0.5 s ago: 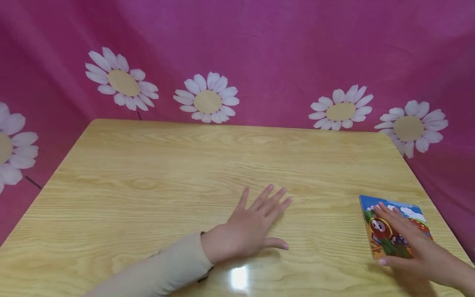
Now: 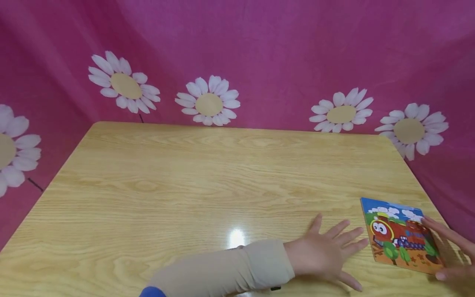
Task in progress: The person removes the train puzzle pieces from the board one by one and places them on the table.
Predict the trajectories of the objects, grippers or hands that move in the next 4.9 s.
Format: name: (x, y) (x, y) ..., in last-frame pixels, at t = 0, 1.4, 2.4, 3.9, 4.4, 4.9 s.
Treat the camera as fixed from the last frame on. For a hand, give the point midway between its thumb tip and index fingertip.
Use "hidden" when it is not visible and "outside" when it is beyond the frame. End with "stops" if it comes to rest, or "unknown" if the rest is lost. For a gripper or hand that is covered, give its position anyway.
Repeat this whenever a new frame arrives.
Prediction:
train puzzle board: (402, 234) (381, 231) (308, 218) (247, 207) stops
puzzle piece with cloud and red roof: (413, 219) (393, 215) (322, 200) (262, 190) stops
puzzle piece with cloud and blue sky: (394, 213) (374, 210) (304, 198) (246, 188) stops
puzzle piece with sky and yellow chimney: (376, 211) (357, 208) (288, 197) (230, 188) stops
puzzle piece with red carriage windows: (419, 234) (399, 231) (325, 216) (264, 205) stops
puzzle piece with red body and blue wheels: (401, 233) (381, 229) (307, 216) (246, 206) stops
puzzle piece with train face: (381, 229) (361, 225) (289, 214) (229, 204) stops
puzzle piece with bush and orange ground: (427, 255) (405, 251) (329, 235) (265, 223) stops
left hand: (365, 258) (352, 259) (278, 249) (217, 242) (220, 232) (254, 217)
right hand: (421, 240) (399, 239) (329, 222) (269, 212) (269, 210) (271, 187)

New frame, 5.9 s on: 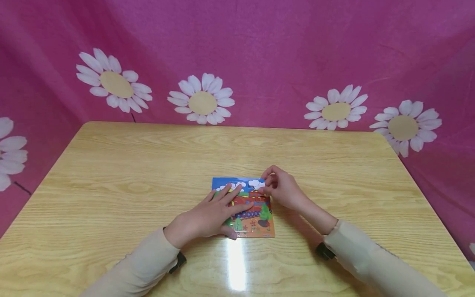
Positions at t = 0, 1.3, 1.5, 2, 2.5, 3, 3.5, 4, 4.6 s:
puzzle piece with cloud and red roof: (258, 187) (325, 188) stops
puzzle piece with cloud and blue sky: (242, 187) (242, 187) (242, 187) (242, 187) (242, 187) (242, 187) (241, 186) (246, 183) (289, 180)
right hand: (263, 182) (328, 184) (327, 185) (319, 181) (260, 182) (254, 183) (252, 182) (259, 179) (298, 177)

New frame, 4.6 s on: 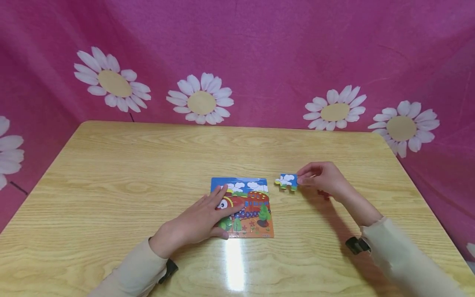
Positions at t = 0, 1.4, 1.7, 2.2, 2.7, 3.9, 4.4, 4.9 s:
puzzle piece with cloud and blue sky: (288, 181) hidden (303, 185) stops
puzzle piece with sky and yellow chimney: (222, 186) (222, 186) (222, 186) (222, 186) (223, 187) (274, 178) (283, 181) (283, 183)
right hand: (297, 177) (281, 179) (251, 182) (235, 186) (233, 185) (282, 175) (293, 177) (295, 179)

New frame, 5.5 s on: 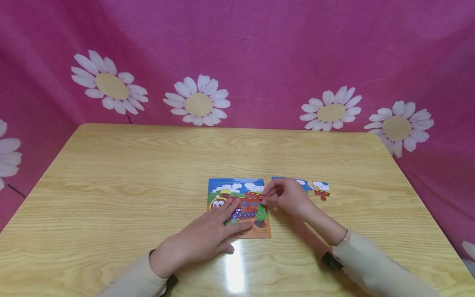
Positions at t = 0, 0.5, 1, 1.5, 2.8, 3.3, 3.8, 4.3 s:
puzzle piece with red carriage windows: (255, 205) (255, 205) (254, 206) (253, 205) (315, 206) (323, 206) stops
right hand: (266, 196) (261, 194) (258, 196) (258, 198) (318, 198) (326, 200) (324, 199) (283, 193)

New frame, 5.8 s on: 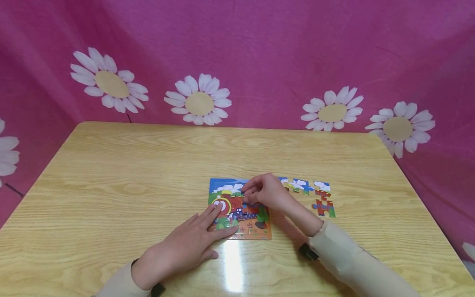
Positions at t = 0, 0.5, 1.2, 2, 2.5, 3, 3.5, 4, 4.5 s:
puzzle piece with red body and blue wheels: (237, 206) (239, 202) (279, 198) (301, 207) (301, 207) (302, 204) stops
right hand: (246, 193) (248, 191) (286, 188) (307, 196) (295, 194) (247, 191) (232, 194) (228, 196) (237, 192)

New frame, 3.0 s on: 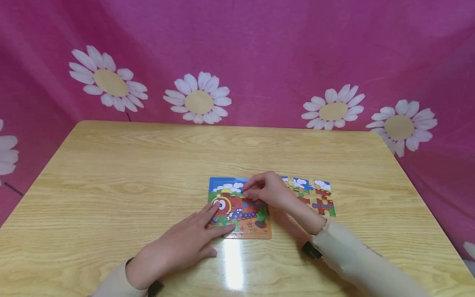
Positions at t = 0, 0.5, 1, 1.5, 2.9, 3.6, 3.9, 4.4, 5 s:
puzzle piece with train face: (221, 205) (221, 205) (220, 203) (228, 200) (281, 202) hidden hidden hidden (280, 202)
puzzle piece with bush and orange ground: (258, 224) (258, 224) (258, 224) (258, 224) (258, 224) (258, 224) (257, 224) (258, 223) (290, 223)
right hand: (246, 191) (231, 193) (228, 195) (236, 191) (284, 194) (267, 212) (265, 214) (264, 215) (295, 214)

